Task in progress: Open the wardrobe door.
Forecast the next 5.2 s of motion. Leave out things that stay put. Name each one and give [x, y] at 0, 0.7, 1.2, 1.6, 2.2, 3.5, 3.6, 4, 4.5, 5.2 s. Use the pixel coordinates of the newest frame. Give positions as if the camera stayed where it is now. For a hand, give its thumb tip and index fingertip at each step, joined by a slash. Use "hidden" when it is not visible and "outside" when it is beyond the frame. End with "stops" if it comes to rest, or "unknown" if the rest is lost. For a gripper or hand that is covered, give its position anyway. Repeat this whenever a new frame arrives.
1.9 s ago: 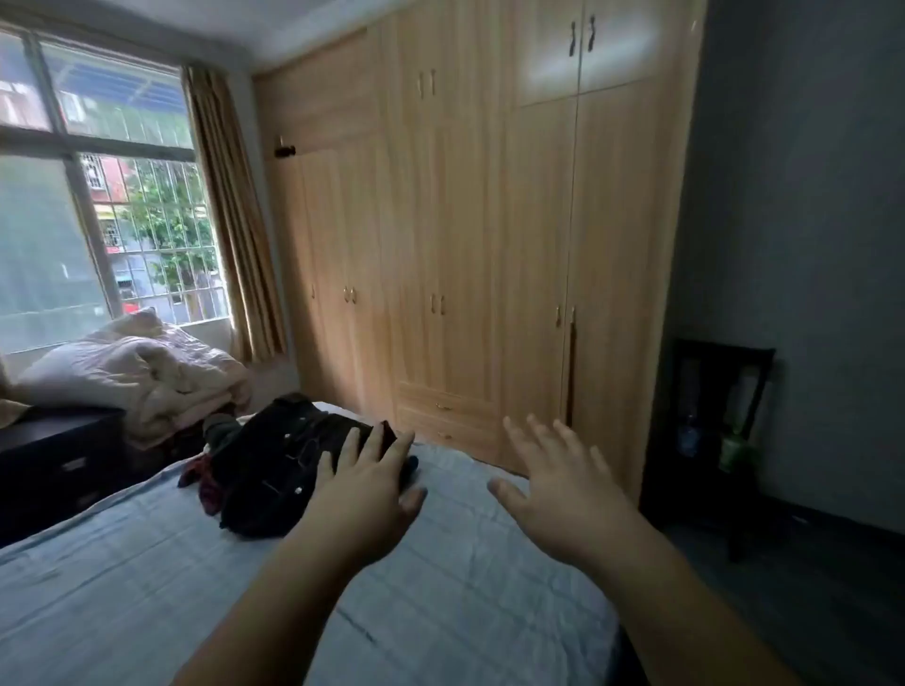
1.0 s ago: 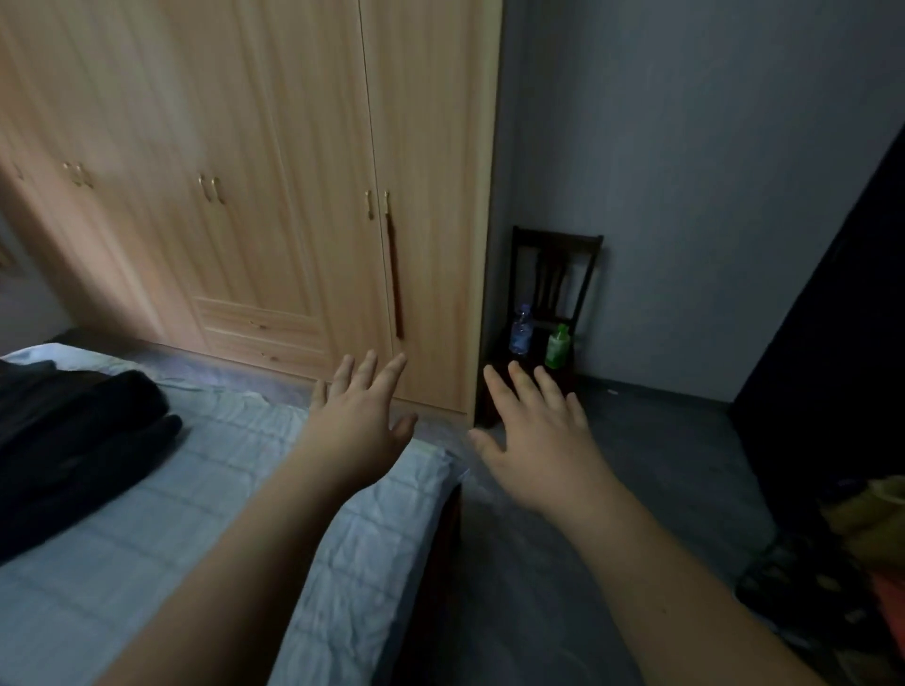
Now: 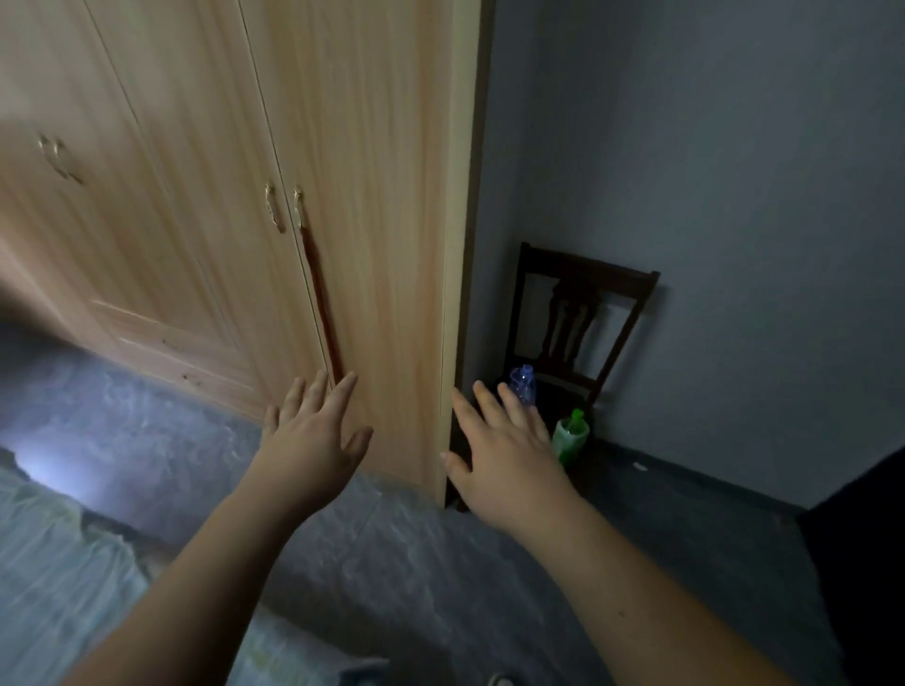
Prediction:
wooden wardrobe door, right-hinged: [28, 248] [28, 248] [28, 248] [28, 248] [28, 248] [28, 248] [28, 248] [28, 248] outside outside
left hand: [370, 420]/[349, 364] [212, 338]/[172, 313] [72, 285]/[26, 268] outside outside outside outside outside outside outside
right hand: [438, 443]/[455, 378] [270, 324]/[261, 290] [106, 262]/[99, 237] outside outside outside outside outside outside outside

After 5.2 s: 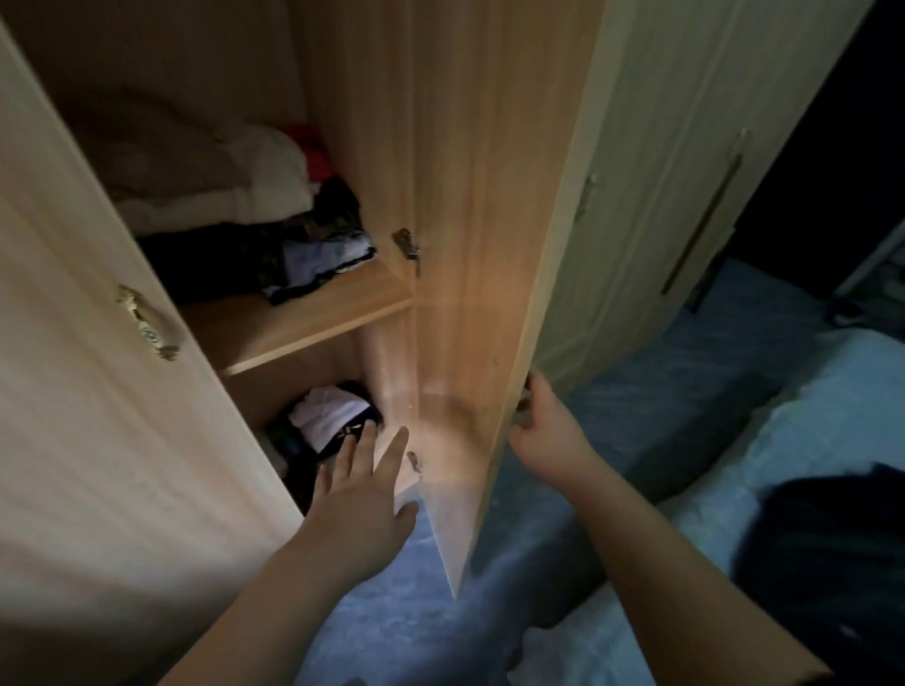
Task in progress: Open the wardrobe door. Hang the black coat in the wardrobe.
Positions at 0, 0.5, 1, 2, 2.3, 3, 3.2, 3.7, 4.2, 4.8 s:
wooden wardrobe door, left-hinged: [106, 410] [106, 410] [106, 410] outside outside outside outside outside hidden hidden
left hand: [417, 491]/[401, 421] [416, 511]/[391, 439] [227, 474]/[188, 414] [137, 440]/[121, 390] [31, 627]/outside outside outside outside outside outside
right hand: [490, 417]/[503, 364] [502, 515]/[504, 430] [335, 481]/[317, 410] [272, 517]/[253, 441] [232, 653]/[186, 566] outside outside outside outside outside

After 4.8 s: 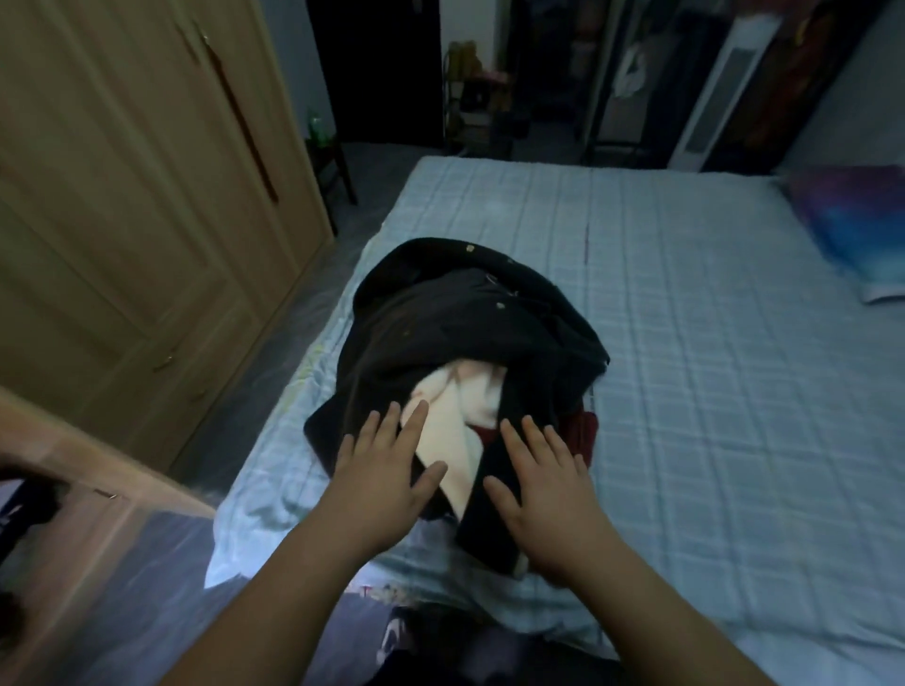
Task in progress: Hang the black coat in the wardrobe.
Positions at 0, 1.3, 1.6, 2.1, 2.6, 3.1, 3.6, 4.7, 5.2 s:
black coat with gold buttons: [460, 332] [460, 332] [460, 332] [480, 326] [485, 318] [495, 304] [491, 330] [506, 280] [478, 212]
purple clothes hanger: [496, 284] [496, 284] [496, 284] [496, 284] [496, 284] [496, 284] [496, 284] [515, 265] [497, 177]
left hand: [441, 457]/[421, 394] [503, 290]/[498, 264] [504, 295]/[500, 272] [505, 302]/[507, 280] [498, 314]/[504, 292] [523, 318]/[533, 297] [513, 306]/[511, 296] [496, 252]/[494, 238] [499, 142]/[496, 118]
right hand: [487, 472]/[505, 415] [535, 297]/[549, 285] [524, 290]/[530, 280] [513, 308]/[520, 312] [513, 332]/[512, 322] [543, 321]/[553, 310] [582, 356]/[603, 362] [597, 279]/[592, 279] [587, 124]/[573, 105]

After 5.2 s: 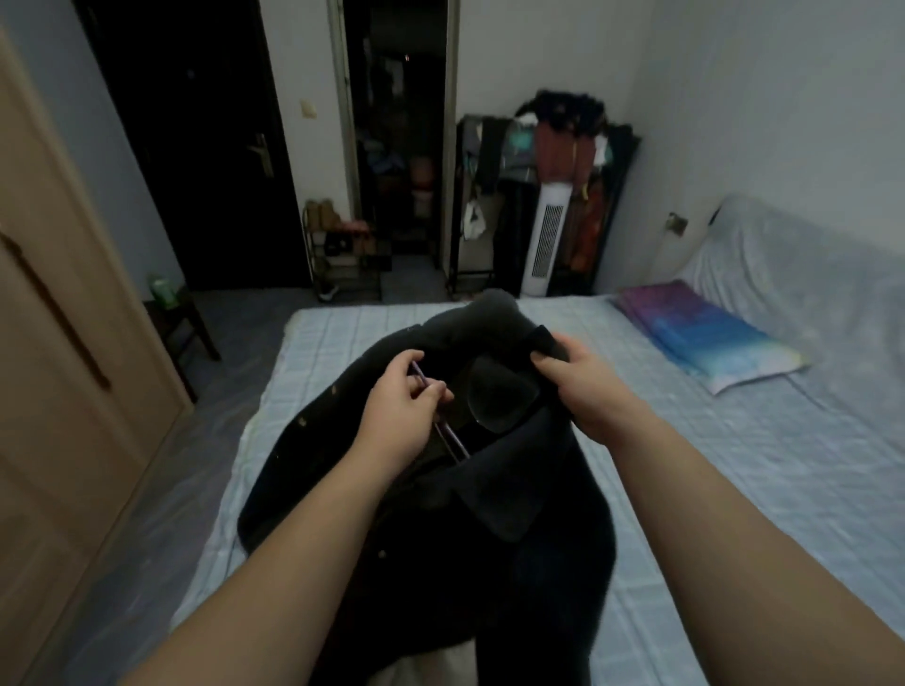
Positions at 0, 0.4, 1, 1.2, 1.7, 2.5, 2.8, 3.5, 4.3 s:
black coat with gold buttons: [445, 495] [499, 571] [550, 638] [565, 632] [535, 605] [577, 638] [572, 605] [505, 609] [501, 585]
purple clothes hanger: [440, 414] [461, 398] [537, 439] [527, 402] [542, 411] [642, 455] [622, 411] [517, 400] [535, 345]
left hand: [437, 382]/[426, 353] [489, 345]/[494, 323] [578, 409]/[580, 395] [552, 365]/[551, 324] [436, 481]/[412, 433] [463, 432]/[467, 430] [415, 350]/[420, 345] [301, 324]/[290, 324] [425, 416]/[393, 329]
right hand: [530, 359]/[515, 346] [510, 350]/[490, 330] [523, 469]/[515, 429] [570, 412]/[553, 398] [603, 431]/[596, 403] [737, 447]/[718, 463] [713, 385]/[715, 417] [553, 363]/[572, 376] [547, 321]/[539, 283]

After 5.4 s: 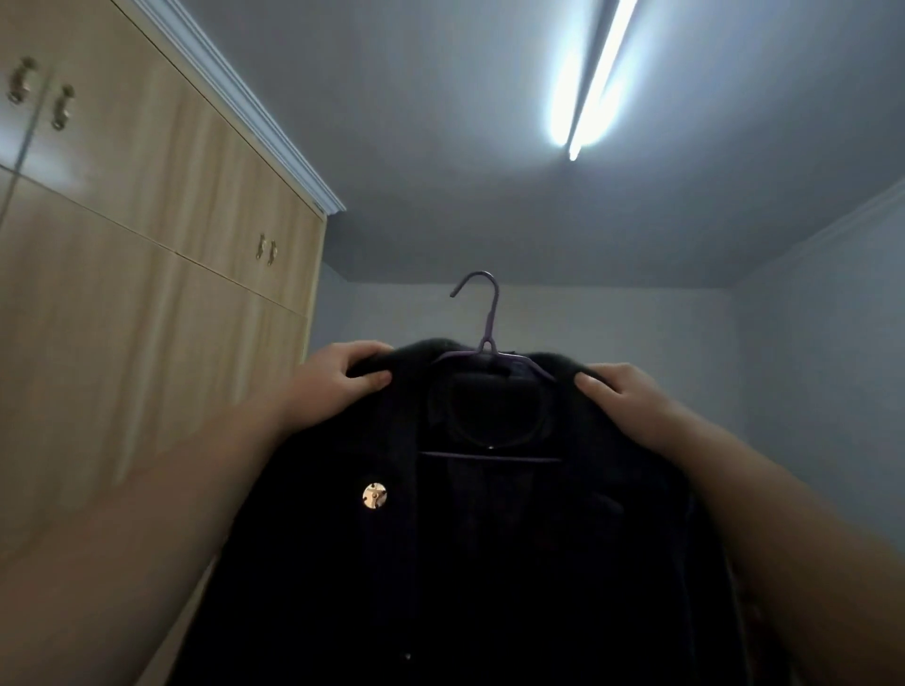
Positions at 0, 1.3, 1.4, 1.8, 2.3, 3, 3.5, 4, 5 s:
black coat with gold buttons: [474, 545] [513, 509] [511, 496] [512, 564] outside hidden hidden hidden outside
purple clothes hanger: [488, 382] [520, 333] [516, 327] [508, 375] [486, 479] outside hidden hidden outside
left hand: [395, 379]/[406, 363] [468, 350]/[447, 317] [478, 354]/[470, 305] [457, 379]/[446, 353] [429, 495]/[421, 457] outside unknown
right hand: [572, 379]/[574, 403] [560, 319]/[589, 326] [553, 305]/[583, 319] [558, 415]/[563, 363] [527, 504]/[548, 475] outside unknown

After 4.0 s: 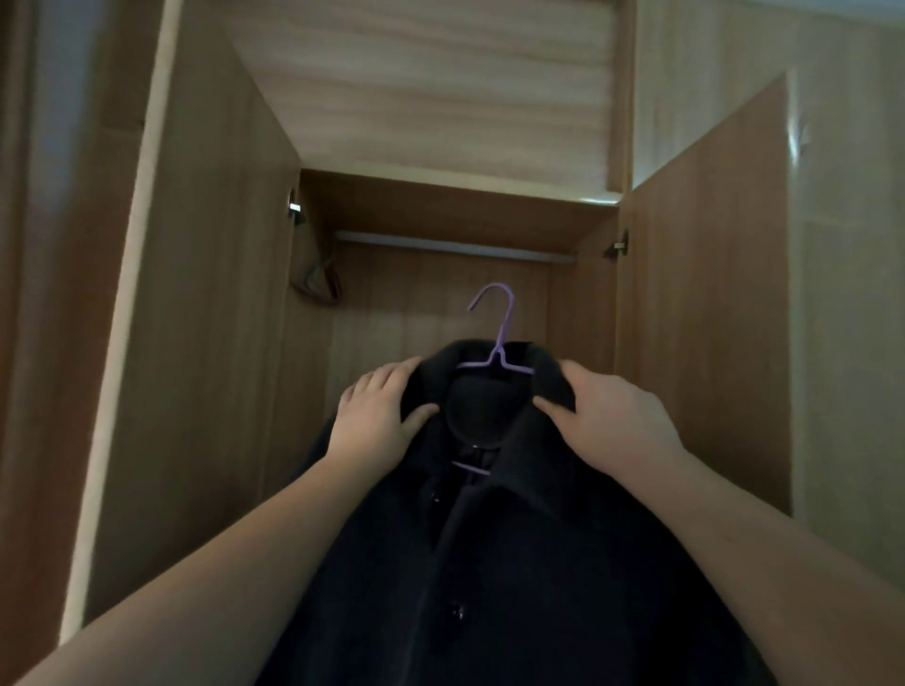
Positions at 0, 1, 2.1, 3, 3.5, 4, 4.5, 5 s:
black coat with gold buttons: [502, 552] [530, 356] [553, 358] [522, 434] [522, 434] [529, 453] [542, 447] [543, 456]
purple clothes hanger: [495, 382] [549, 291] [557, 288] hidden hidden hidden hidden hidden
left hand: [434, 402]/[417, 359] [469, 335]/[469, 312] [509, 326]/[511, 303] [509, 458]/[511, 435] [485, 519]/[483, 491] [455, 517]/[465, 501] [482, 482]/[489, 467] [502, 499]/[505, 497]
right hand: [537, 390]/[545, 365] [564, 292]/[573, 289] [567, 291]/[577, 290] [530, 483]/[534, 451] [510, 551]/[511, 514] [472, 549]/[476, 513] [490, 514]/[498, 493] [512, 522]/[518, 498]

